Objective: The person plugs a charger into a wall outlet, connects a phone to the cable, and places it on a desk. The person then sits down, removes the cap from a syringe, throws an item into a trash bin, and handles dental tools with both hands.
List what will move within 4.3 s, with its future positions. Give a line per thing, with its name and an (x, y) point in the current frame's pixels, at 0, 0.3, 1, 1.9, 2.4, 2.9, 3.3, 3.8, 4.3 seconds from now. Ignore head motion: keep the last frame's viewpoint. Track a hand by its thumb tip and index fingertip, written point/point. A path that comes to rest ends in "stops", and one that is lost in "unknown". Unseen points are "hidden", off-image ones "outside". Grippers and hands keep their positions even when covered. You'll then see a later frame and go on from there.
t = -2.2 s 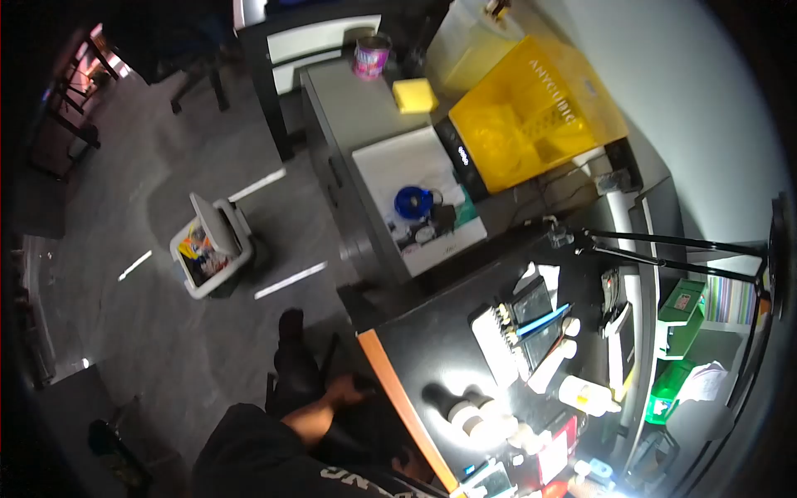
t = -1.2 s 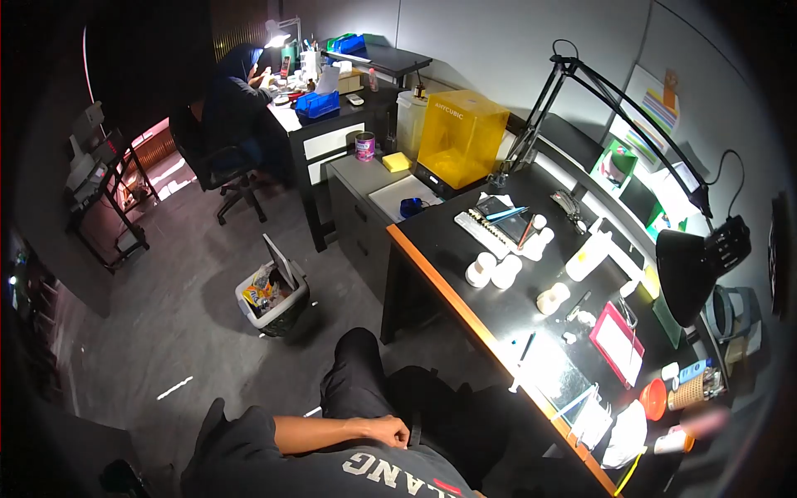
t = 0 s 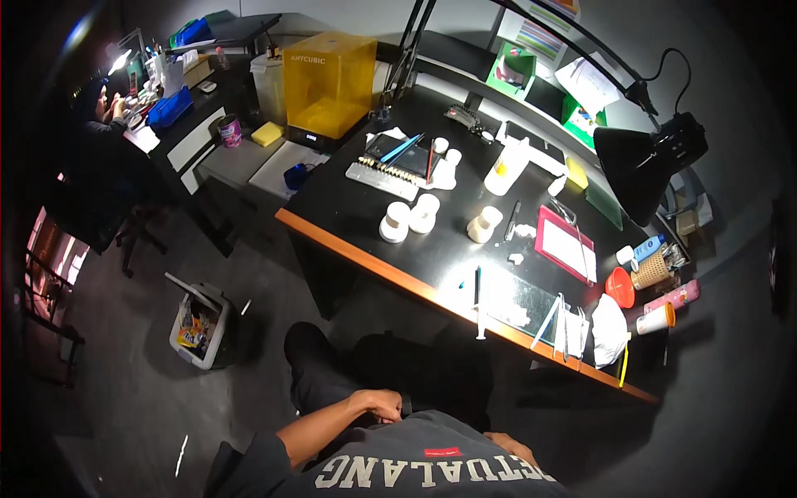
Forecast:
left hand: (397, 421)/(391, 422) (400, 421)/(392, 421) (399, 420)/(393, 422) (383, 423)/(384, 425) (385, 409)/(381, 400) (400, 391)/(396, 378) (403, 365)/(392, 371) (412, 318)/(416, 270) (420, 327)/(409, 278)
right hand: (480, 452)/(477, 440) (484, 450)/(482, 440) (483, 449)/(481, 441) (492, 439)/(482, 434) (472, 407)/(472, 399) (561, 491)/(544, 484) (496, 446)/(490, 433) (588, 381)/(605, 364) (563, 386)/(598, 361)

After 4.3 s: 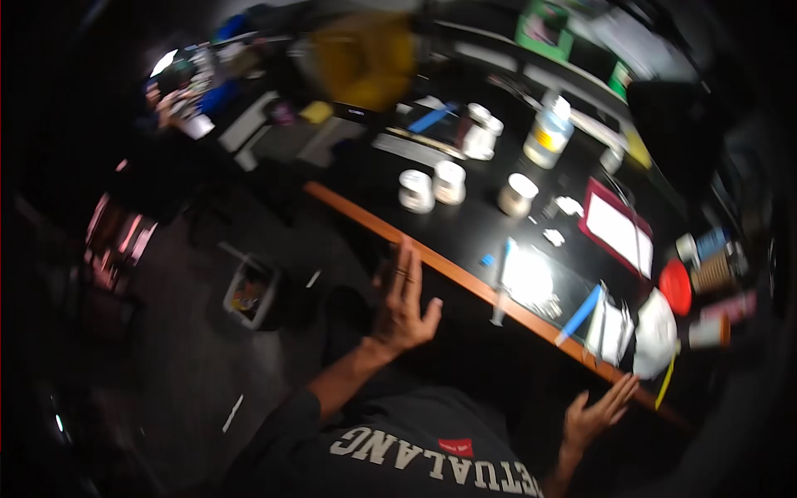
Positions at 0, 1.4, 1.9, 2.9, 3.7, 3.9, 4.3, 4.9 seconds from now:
left hand: (433, 303)/(417, 249) (443, 307)/(437, 252) (441, 306)/(436, 254) (443, 310)/(448, 260) (446, 307)/(445, 253) (447, 307)/(443, 252) (446, 306)/(439, 254) (451, 313)/(450, 262)
right hand: (590, 395)/(632, 374) (583, 401)/(629, 381) (591, 397)/(616, 379) (584, 401)/(626, 377) stops

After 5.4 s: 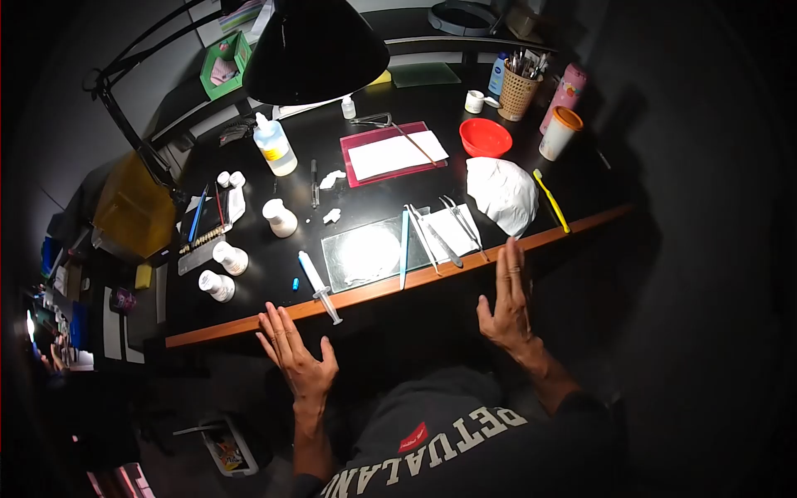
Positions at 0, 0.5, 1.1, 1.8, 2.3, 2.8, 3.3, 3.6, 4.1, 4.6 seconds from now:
left hand: (318, 341)/(274, 308) (316, 339)/(270, 309) (316, 334)/(268, 305) (309, 337)/(262, 306) (296, 347)/(243, 324) (293, 362)/(279, 346) (317, 408)/(298, 397) (306, 413)/(296, 406) (293, 447)/(295, 444) outside
right hand: (488, 296)/(504, 246) (482, 295)/(496, 245) (484, 293)/(495, 242) (487, 279)/(499, 239) (486, 273)/(510, 236) (422, 339)/(422, 329) (341, 385)/(335, 381) (309, 392)/(304, 384) (170, 467)/(174, 455) (96, 474)/(94, 464)

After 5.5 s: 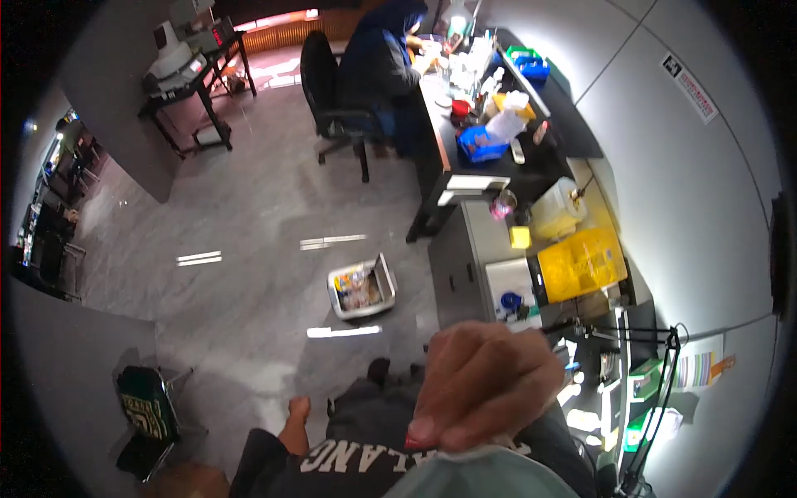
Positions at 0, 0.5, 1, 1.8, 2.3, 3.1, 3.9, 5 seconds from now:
left hand: (308, 397)/(309, 401) (328, 374)/(331, 374) (310, 353)/(313, 355) (200, 323)/(202, 325) (214, 282)/(215, 284) (220, 288)/(218, 289) (221, 222)/(221, 226) (265, 185)/(263, 190)
right hand: (449, 466)/(452, 458) (686, 379)/(688, 360) (665, 157)/(667, 134) (103, 151)/(100, 133) (107, 90)/(104, 73) (259, 133)/(261, 131) (246, 110)/(246, 109) (298, 75)/(300, 79)

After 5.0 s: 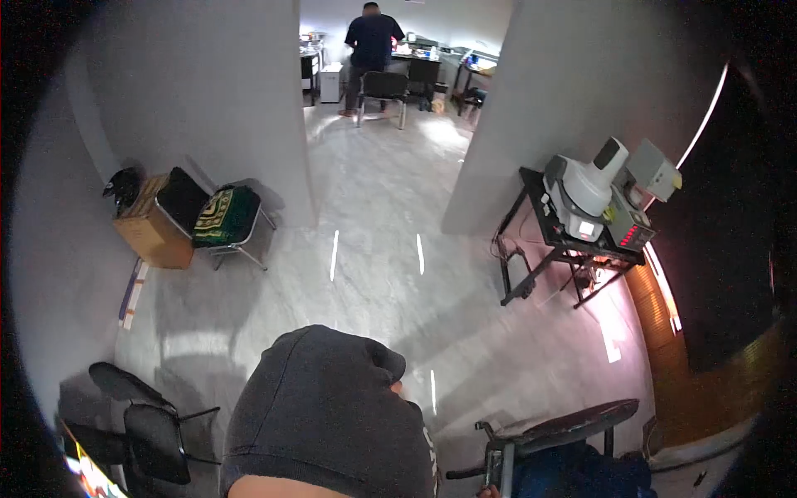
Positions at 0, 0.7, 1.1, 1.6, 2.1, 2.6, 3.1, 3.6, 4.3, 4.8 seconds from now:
white charger with purple cable: hidden hidden hidden hidden hidden hidden hidden hidden outside (207, 424)
left hand: (398, 403)/(393, 400) (364, 378)/(359, 372) (369, 385)/(361, 382) (404, 413)/(401, 411) (380, 409)/(380, 408) (408, 410)/(406, 405) (404, 403)/(400, 398) (443, 422)/(444, 416) (526, 475)/(528, 478) (273, 483)/(280, 497)
right hand: (490, 491)/(490, 488) (451, 455)/(468, 443) outside outside outside outside unknown

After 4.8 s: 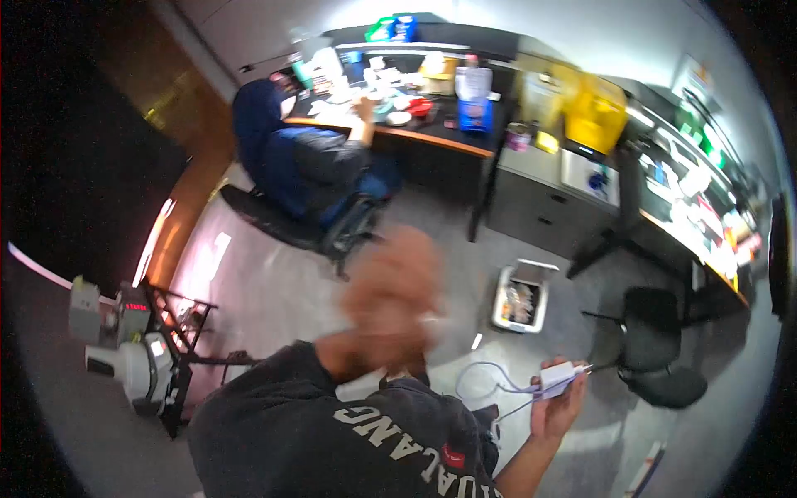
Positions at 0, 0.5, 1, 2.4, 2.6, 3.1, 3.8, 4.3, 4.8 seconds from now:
white charger with purple cable: (557, 378) (596, 485) (654, 482) hidden (773, 255) (761, 213) (757, 207) (755, 210) (760, 221)
right hand: (585, 375)/(577, 362) (629, 486)/(625, 477) (687, 480)/(688, 467) unknown

